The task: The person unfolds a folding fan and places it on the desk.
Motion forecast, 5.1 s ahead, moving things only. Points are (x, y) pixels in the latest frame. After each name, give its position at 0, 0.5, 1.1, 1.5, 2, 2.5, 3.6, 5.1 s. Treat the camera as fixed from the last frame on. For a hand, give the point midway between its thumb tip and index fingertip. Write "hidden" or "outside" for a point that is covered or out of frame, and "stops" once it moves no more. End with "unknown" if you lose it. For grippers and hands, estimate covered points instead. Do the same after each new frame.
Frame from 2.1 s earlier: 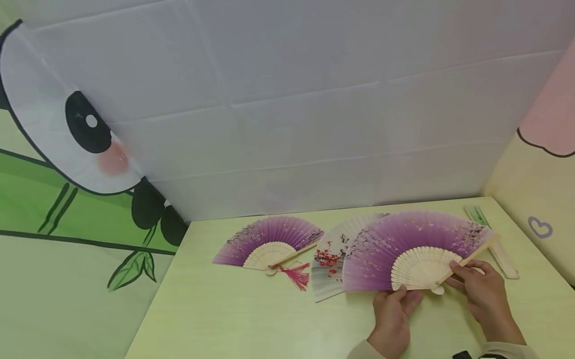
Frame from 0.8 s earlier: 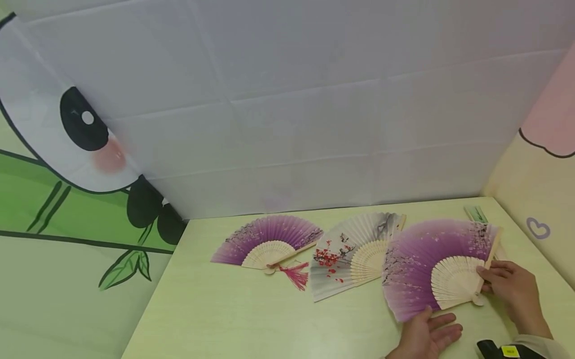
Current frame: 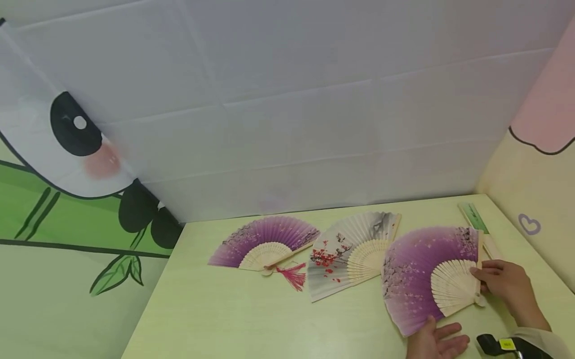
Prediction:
purple folding fan without tassel: (435, 276) (436, 274) (439, 263) stops
green folding fan: (482, 233) (482, 233) (482, 233) (482, 233) (483, 233) (477, 238) (445, 242) (405, 251)
left hand: (427, 317) (434, 323) (434, 307) (431, 289) (431, 276) (433, 267) (437, 254) (387, 264)
right hand: (469, 266) (468, 263) (484, 253) (486, 246) (482, 242) (479, 247) (442, 256) (398, 260)

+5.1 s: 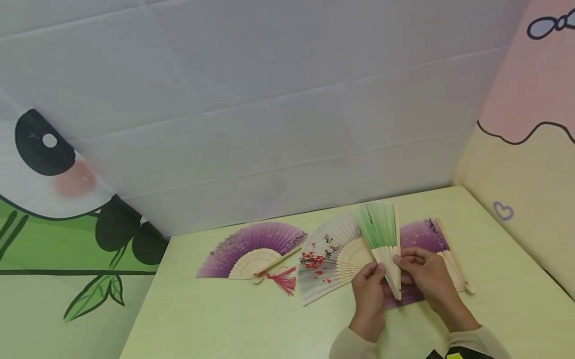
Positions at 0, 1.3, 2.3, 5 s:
green folding fan: (383, 242) (356, 242) (336, 246) (266, 298)
left hand: (375, 260) (342, 264) (309, 271) (214, 332)
right hand: (385, 256) (371, 258) (350, 262) (287, 309)

